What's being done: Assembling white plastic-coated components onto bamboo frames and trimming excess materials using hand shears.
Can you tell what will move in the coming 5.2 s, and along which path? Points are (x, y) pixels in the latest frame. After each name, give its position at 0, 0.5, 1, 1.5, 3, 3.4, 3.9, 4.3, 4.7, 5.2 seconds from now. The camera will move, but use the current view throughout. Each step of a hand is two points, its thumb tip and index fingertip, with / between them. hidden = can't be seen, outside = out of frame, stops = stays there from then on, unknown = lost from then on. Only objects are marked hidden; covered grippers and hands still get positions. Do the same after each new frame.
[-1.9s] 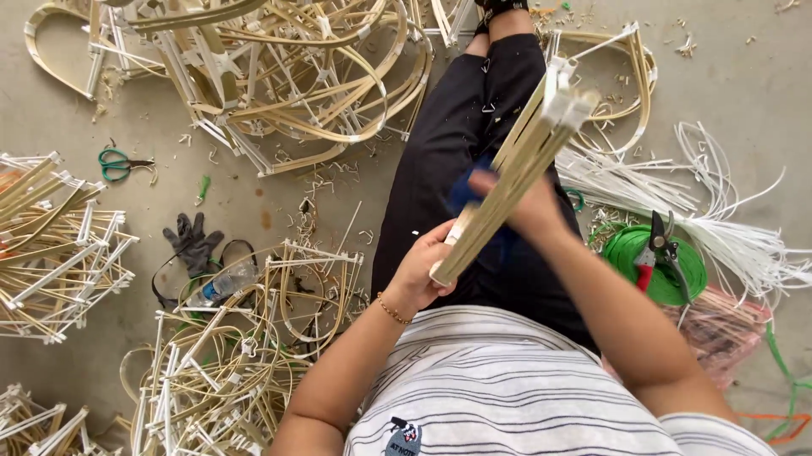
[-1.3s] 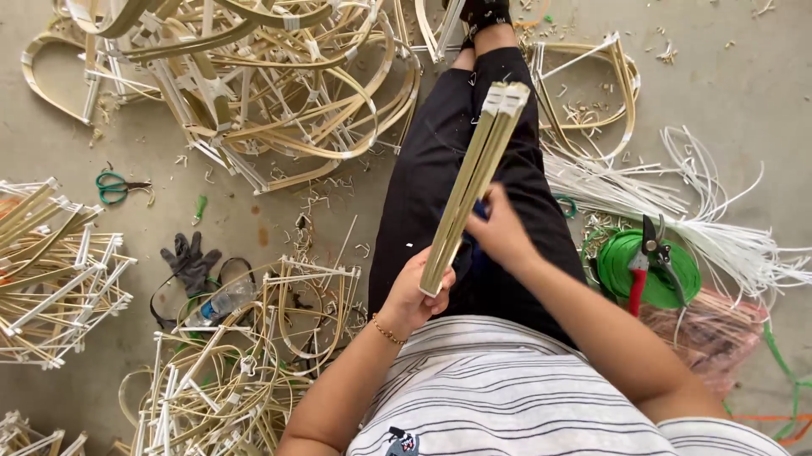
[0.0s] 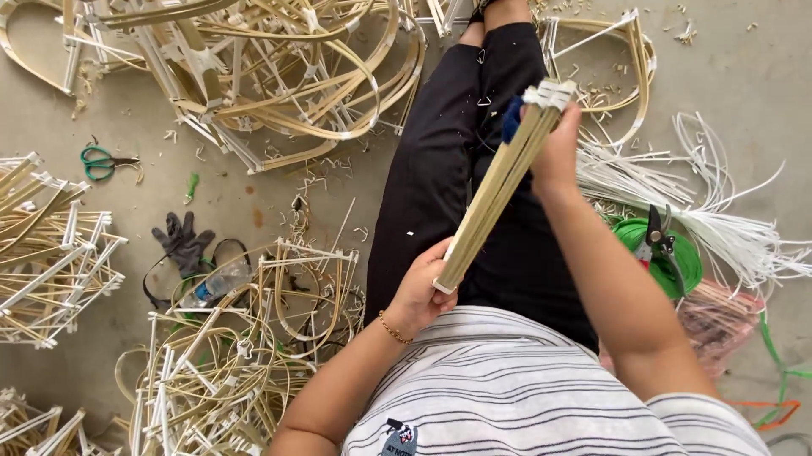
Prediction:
U-shaped bamboo frame with white crossbars: (504, 184) (483, 186) (469, 192) (484, 201) (422, 152) (561, 160) (452, 145) (478, 155) (453, 156) (413, 154)
blue cloth: (514, 120) (508, 188) (526, 152) (494, 139) (472, 226) (500, 170) (471, 203) (454, 199) (470, 191) (466, 208)
left hand: (455, 265)/(468, 248) (449, 263)/(458, 250) (438, 266)/(435, 267) (443, 272)/(455, 247) (435, 258)/(444, 230) (466, 233)/(480, 211) (449, 224)/(460, 214) (457, 224)/(466, 211) (442, 217)/(452, 220) (449, 226)/(460, 211)
right hand: (513, 124)/(529, 120) (515, 135)/(515, 135) (517, 126)/(516, 114) (498, 137)/(507, 126) (489, 200)/(469, 205) (491, 175)/(495, 167) (464, 192)/(467, 174) (455, 198)/(454, 194) (468, 183)/(472, 185) (471, 215)/(461, 199)

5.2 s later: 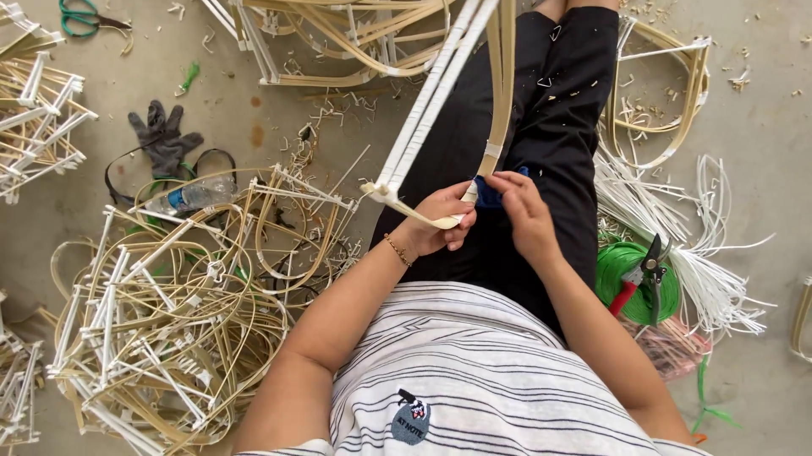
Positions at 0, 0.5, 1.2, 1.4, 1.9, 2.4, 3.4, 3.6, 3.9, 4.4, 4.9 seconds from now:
U-shaped bamboo frame with white crossbars: (457, 114) (454, 122) (550, 150) (525, 136) (541, 151) (518, 115) (498, 199) (491, 201) (490, 207) (468, 194) (467, 191)
blue cloth: (495, 190) (488, 199) (484, 180) (474, 187) (490, 180) (505, 177) (506, 170) (486, 184) (483, 187) (494, 194) (541, 173)
left hand: (471, 204)/(485, 191) (472, 206)/(490, 195) (478, 208)/(491, 193) (477, 203)/(489, 192) (479, 205)/(494, 191) (471, 195)/(483, 193) (475, 208)/(491, 178) (472, 206)/(487, 177) (471, 206)/(484, 178) stops
right hand: (497, 199)/(492, 179) (490, 203)/(490, 185) (489, 171)/(502, 170) (491, 176)/(505, 167) (488, 169)/(501, 171) (488, 167)/(500, 166) (496, 157)/(510, 146) (487, 168)/(506, 151) (483, 170)/(508, 143) (493, 157)/(518, 127) (560, 143)/(569, 116)

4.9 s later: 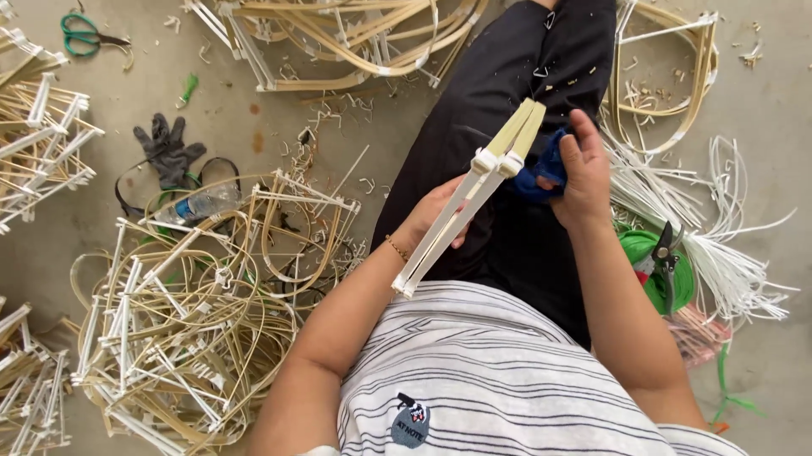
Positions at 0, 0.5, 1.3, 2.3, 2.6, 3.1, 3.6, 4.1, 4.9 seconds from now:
U-shaped bamboo frame with white crossbars: (469, 193) (407, 137) (592, 142) (558, 227) (549, 226) (421, 152) (508, 266) (472, 236) (440, 330)
blue cloth: (543, 171) (649, 197) (665, 294) (665, 294) (665, 294) (647, 276) (688, 311) (674, 319) (674, 319)
red-handled pruning shears: (662, 257) (662, 257) (662, 257) (662, 257) (662, 257) (662, 257) (662, 257) (665, 269) (681, 299)
left hand: (469, 200)/(483, 175) (460, 174)/(469, 155) (524, 170)/(522, 160) (539, 138)/(549, 116) (532, 130)/(543, 122) (472, 36)/(464, 55) (537, 239)/(544, 206) (519, 166)/(510, 165) (550, 239)/(536, 238)
right hand: (559, 139)/(568, 112) (691, 174)/(688, 158) (644, 219)/(639, 208) (628, 280)/(628, 257) (604, 287)/(612, 261) (615, 288)/(656, 280) (666, 310)/(689, 311) (618, 282)/(646, 280) (591, 301)/(602, 276)

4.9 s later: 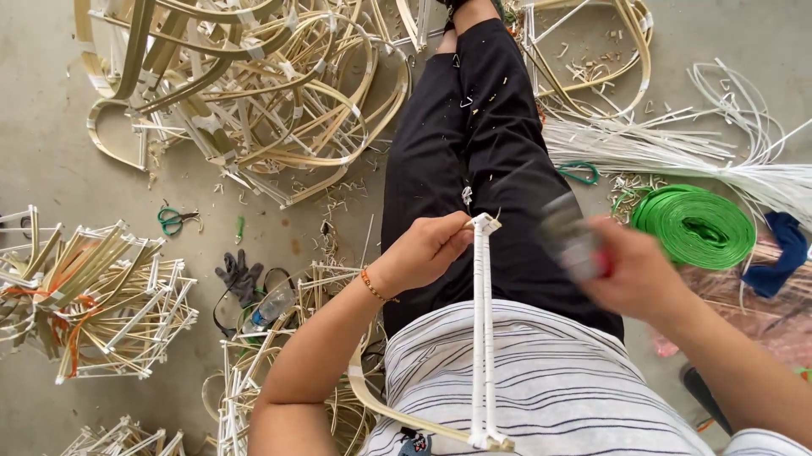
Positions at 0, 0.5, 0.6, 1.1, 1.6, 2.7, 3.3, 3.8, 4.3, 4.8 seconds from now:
U-shaped bamboo frame with white crossbars: (429, 348) (423, 299) (409, 226) outside outside hidden hidden hidden hidden hidden
U-shaped bamboo frame with white crossbars: (594, 53) (594, 53) (594, 53) (594, 53) (594, 53) (454, 180) (498, 161) (604, 191) (549, 214) (451, 157)
blue cloth: (779, 256) (779, 256) (779, 256) (779, 256) (779, 256) (779, 256) (779, 256) (779, 256) (779, 256) (784, 217)
red-handled pruning shears: (574, 241) (665, 132) (669, 152) (674, 199) stops
left hand: (472, 235)/(467, 238) (449, 204)/(455, 194) (371, 156)/(372, 146) (213, 107)/(142, 96) (436, 179)/(422, 150) (395, 165)/(404, 150) (396, 178)/(392, 172) (495, 246)/(466, 199) (468, 221)/(482, 199) (439, 216)/(455, 207)
right hand: (573, 271)/(571, 242) (614, 205)/(626, 185) (645, 199)/(672, 183) (643, 219)/(696, 196) (535, 131)/(542, 118) (532, 270)/(524, 249) (563, 198)/(556, 164) (564, 179)/(558, 159) (539, 183)/(534, 168) (759, 239)/(767, 236)

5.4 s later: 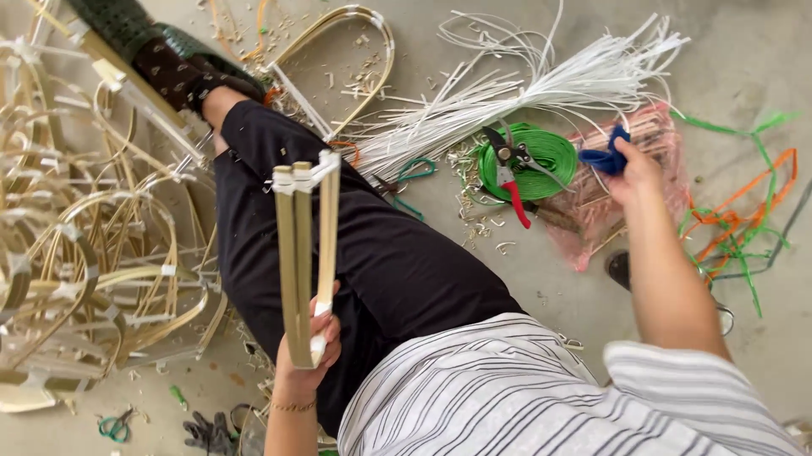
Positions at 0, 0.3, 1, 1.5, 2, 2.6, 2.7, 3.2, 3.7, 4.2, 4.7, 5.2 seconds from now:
U-shaped bamboo frame with white crossbars: (307, 256) (362, 206) (388, 191) (384, 186) (374, 163) (408, 203) (401, 202) (385, 219) (322, 251) (346, 270) (346, 287) (280, 348)
blue cloth: (608, 153) (475, 196) (302, 321) (305, 229) (345, 268) (334, 205) (320, 236) (325, 249) (501, 166) (590, 155) stops
left hand: (325, 313)/(335, 287) (342, 298)/(348, 289) (345, 324)/(352, 297) (344, 332)/(352, 299) (241, 410)/(215, 350) (346, 330)/(351, 294) (347, 329)/(354, 293) (345, 338)/(354, 303) (272, 336)/(259, 303) (301, 231)/(276, 216) (228, 263)/(248, 253) (253, 276)/(268, 275)
right hand: (615, 142)/(621, 138) (481, 188)/(493, 187) (321, 293)/(313, 290) (340, 258)/(327, 251) (363, 265)/(354, 250) (357, 234)/(342, 229) (350, 262)/(339, 258) (359, 240)/(340, 233) (504, 193)/(499, 162) (533, 173)/(546, 143) (383, 368)/(369, 363) (502, 190)/(547, 146)

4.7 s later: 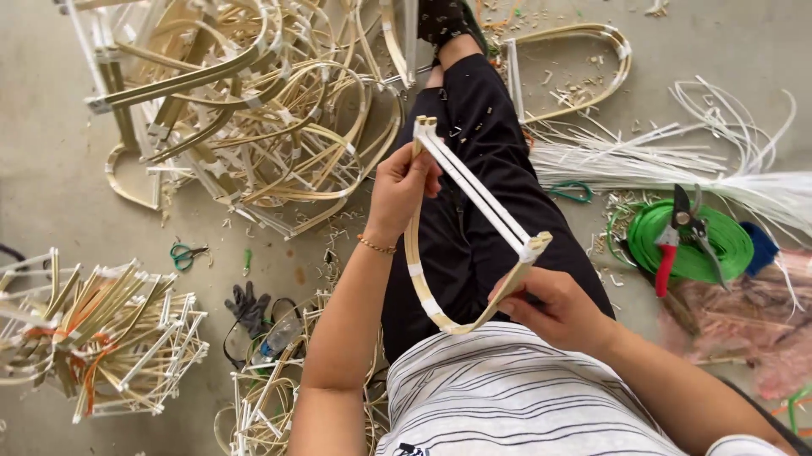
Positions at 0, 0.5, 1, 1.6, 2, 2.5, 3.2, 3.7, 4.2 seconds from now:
U-shaped bamboo frame with white crossbars: (467, 234) (399, 249) (416, 309) (425, 341) (411, 343) (423, 350) (405, 306) (411, 290) (423, 325)
red-handled pruning shears: (680, 231) (680, 231) (648, 210) (536, 271) (527, 268) (521, 271) (530, 213) (505, 179) (533, 232)
left hand: (425, 149)/(440, 151) (428, 173)/(437, 180) (465, 224)/(479, 222) (470, 244)/(485, 230) (458, 241)/(475, 232) (470, 252)/(481, 250) (441, 220)/(451, 208) (422, 240)/(443, 226) (454, 233)/(454, 255)
right hand: (504, 303)/(494, 293) (641, 235)/(714, 218) (627, 251)/(618, 240) (540, 301)/(543, 278) (547, 318)/(525, 247) (537, 314)/(520, 249) (529, 263)/(529, 239) (485, 242)/(480, 210) (544, 272)/(545, 226)

